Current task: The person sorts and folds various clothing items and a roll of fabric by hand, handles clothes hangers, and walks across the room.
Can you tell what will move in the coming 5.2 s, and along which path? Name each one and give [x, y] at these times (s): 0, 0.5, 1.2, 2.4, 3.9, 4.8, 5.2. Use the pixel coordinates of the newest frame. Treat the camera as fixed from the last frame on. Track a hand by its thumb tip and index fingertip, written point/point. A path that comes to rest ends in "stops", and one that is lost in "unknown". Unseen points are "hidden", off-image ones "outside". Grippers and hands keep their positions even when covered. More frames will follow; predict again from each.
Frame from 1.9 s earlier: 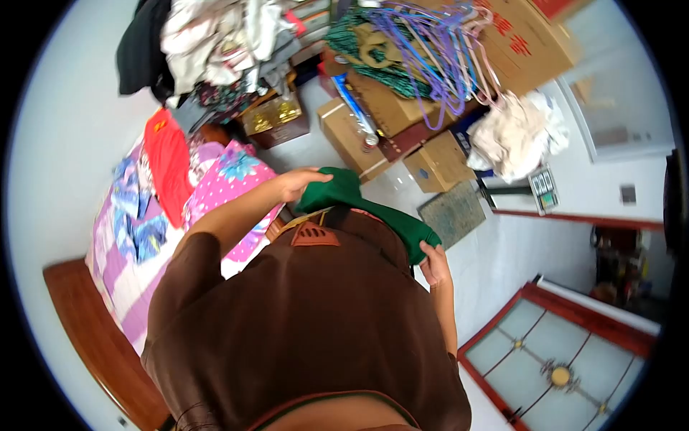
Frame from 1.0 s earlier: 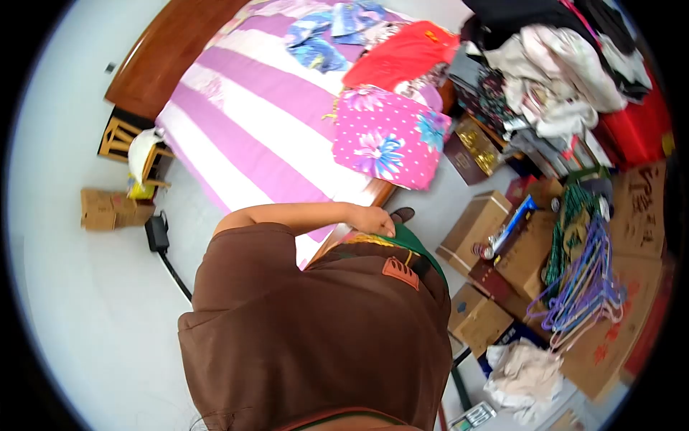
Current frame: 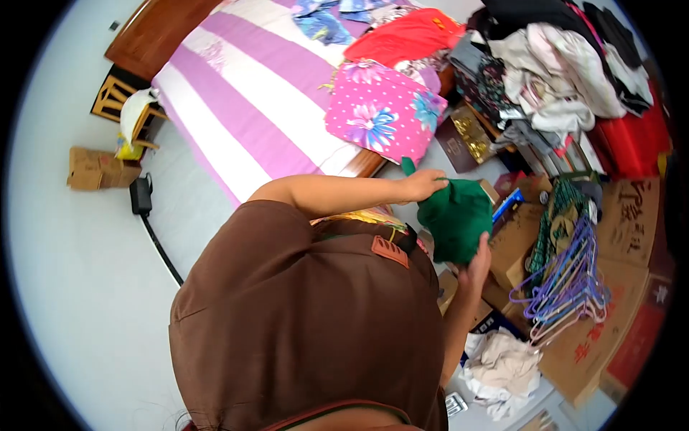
green garment: [455, 218] [473, 236] [559, 196] outside [570, 16] stops
cream shirt with dark print: [506, 364] [506, 364] [506, 364] [506, 364] [507, 369] [512, 390] [493, 379]
left hand: [447, 183]/[443, 185] [474, 236]/[475, 238] [546, 190]/[555, 191] [567, 16]/[570, 22] [566, 51]/[567, 57] [587, 170]/[585, 176] [561, 295]/[554, 298]
right hand: [487, 234]/[473, 226] [474, 246]/[465, 235] [534, 231]/[540, 226] [527, 226]/[523, 223] [504, 349]/[507, 369] outside [531, 429]/[537, 428]

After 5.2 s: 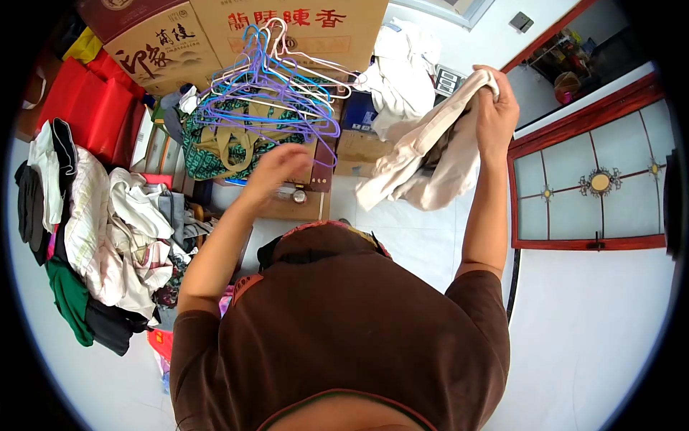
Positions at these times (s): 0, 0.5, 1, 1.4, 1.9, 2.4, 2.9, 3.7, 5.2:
cream shirt with dark print: [431, 156] [425, 184] [412, 188] [410, 191] [417, 195] [397, 202] [400, 207] [396, 172] [414, 200]
left hand: [303, 156]/[309, 152] [385, 189]/[385, 157] [355, 137]/[365, 130] [383, 141]/[397, 144] [373, 133]/[383, 139] [425, 181]/[425, 192] [419, 183]/[427, 163] [411, 150]/[415, 143] [389, 187]/[399, 185]
right hand: [482, 83]/[477, 71] [470, 141]/[463, 144] [486, 183]/[486, 180] [486, 205]/[482, 201] [492, 201]/[471, 192] [418, 180]/[411, 169] [426, 183]/[418, 169] [410, 212]/[405, 198] [475, 209]/[476, 207]

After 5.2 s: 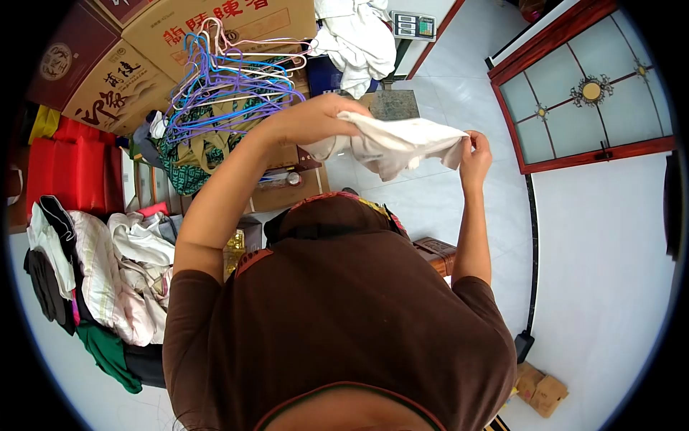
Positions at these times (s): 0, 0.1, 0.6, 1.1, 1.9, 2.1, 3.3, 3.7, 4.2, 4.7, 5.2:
green garment: [107, 354] [107, 354] [107, 354] [107, 354] [107, 354] [107, 354] [107, 354] [92, 350] [158, 364] [164, 318] [164, 339]
cream shirt with dark print: [396, 142] [400, 151] [356, 149] [360, 182] [281, 221] [229, 263] [111, 370] [89, 371] [119, 405] [134, 372] [124, 379]
left hand: [359, 134]/[371, 130] [366, 155]/[380, 149] [359, 104]/[357, 79] [344, 196]/[368, 153] [276, 218]/[276, 211] [220, 247]/[226, 238] [119, 330]/[104, 344] [99, 374]/[94, 375] [127, 396]/[117, 384] [125, 349]/[106, 354] [173, 293]/[151, 280]
right hand: [467, 137]/[467, 135] [467, 136]/[467, 132] [354, 193]/[347, 181] [368, 153]/[346, 158] [325, 198]/[321, 197] [313, 204]/[312, 203] [266, 222]/[266, 222] [229, 239]/[228, 237] [174, 362]/[120, 322] [146, 323]/[130, 303] [141, 368]/[121, 390]

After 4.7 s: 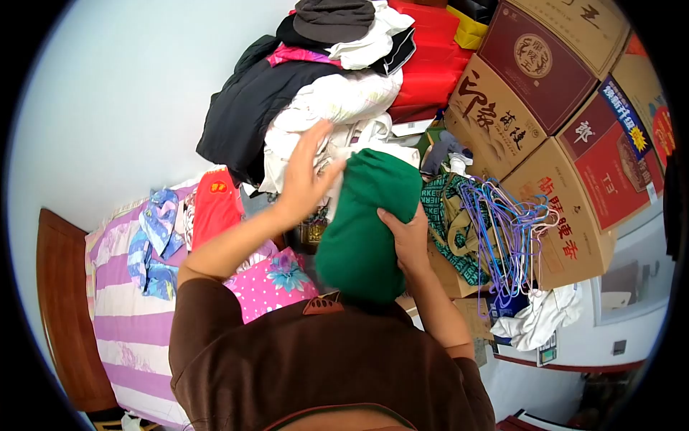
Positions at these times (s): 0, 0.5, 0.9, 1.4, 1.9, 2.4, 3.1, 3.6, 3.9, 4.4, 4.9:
green garment: [368, 224] [360, 231] [401, 140] [355, 15] [362, 23] stops
cream shirt with dark print: [336, 189] [344, 178] [332, 89] [356, 51] [353, 46] [353, 46] hidden hidden hidden hidden hidden
left hand: [340, 166]/[331, 128] [397, 240]/[406, 214] [397, 108]/[399, 78] [357, 24]/[344, 9] [401, 100]/[403, 80] [418, 260]/[425, 251] [426, 317]/[428, 313] [429, 320]/[431, 316] [417, 317]/[418, 314] [418, 310]/[418, 306] [416, 309]/[417, 305]
right hand: [379, 212]/[391, 189] [372, 223]/[359, 187] [411, 219]/[442, 172] [436, 268]/[451, 245] [487, 325]/[492, 318] [525, 343]/[542, 353] [541, 322]/[547, 323] [554, 326]/[556, 326] [554, 327]/[558, 326] [547, 335]/[549, 331] [526, 339]/[523, 346]

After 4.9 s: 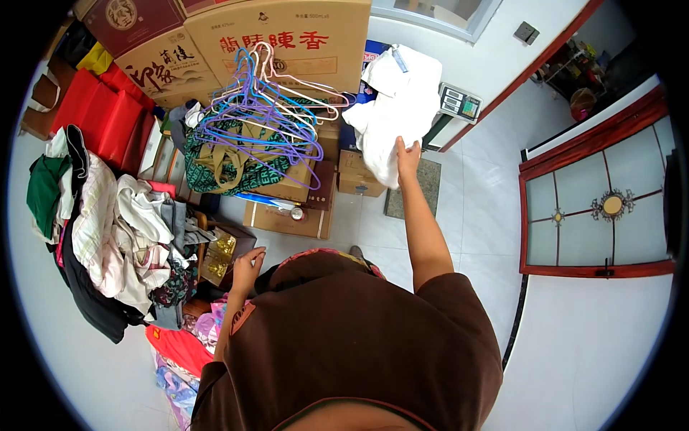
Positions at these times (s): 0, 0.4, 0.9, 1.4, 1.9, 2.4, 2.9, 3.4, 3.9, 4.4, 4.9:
white towel: [396, 108] [395, 105] [476, 94] [400, 223] [371, 190] [380, 228] [391, 232] [380, 235] [357, 213] [386, 221] [414, 211]
left hand: [262, 255]/[262, 251] [263, 257]/[263, 252] [269, 240]/[269, 234] [361, 218]/[370, 213] [359, 155]/[387, 164] [373, 239]/[386, 224] [364, 227]/[369, 204] [372, 209]/[380, 210] [344, 166]/[364, 173] [365, 237]/[376, 224] [346, 172]/[357, 176]
right hand: [399, 138]/[412, 142] [405, 112]/[409, 106] [550, 97]/[534, 62] [441, 221]/[411, 177] [383, 217]/[375, 224] [362, 217]/[370, 195] [368, 228]/[376, 199] [374, 231]/[375, 208] [387, 235]/[378, 220] [420, 219]/[403, 198] [520, 209]/[514, 197]

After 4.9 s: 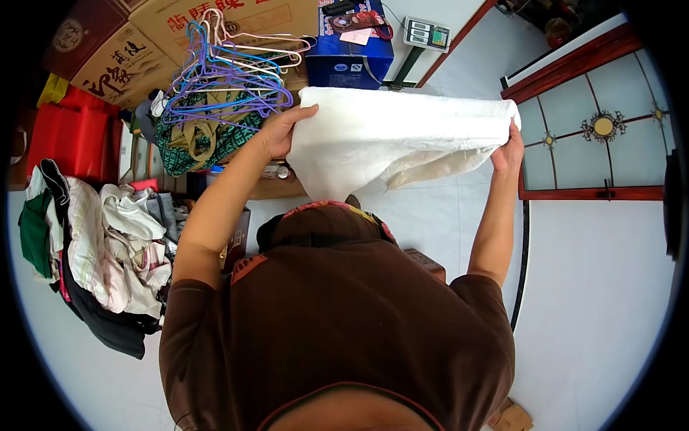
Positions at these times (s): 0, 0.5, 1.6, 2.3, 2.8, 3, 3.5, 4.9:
white towel: [398, 135] [409, 124] [395, 169] [368, 174] [384, 186] [386, 182] [379, 171] [373, 162]
left hand: [316, 104]/[330, 108] [305, 75]/[318, 74] [275, 153]/[285, 154] [256, 163]/[257, 156] [258, 195]/[259, 182] [263, 175]/[261, 170] [286, 137]/[297, 149] [364, 182]/[364, 163]
right hand: [510, 120]/[502, 109] [525, 126]/[523, 123] [532, 133]/[528, 132] [487, 181]/[486, 174] [499, 181]/[498, 176] [516, 169]/[517, 164] [493, 152]/[481, 154] [400, 132]/[396, 129]

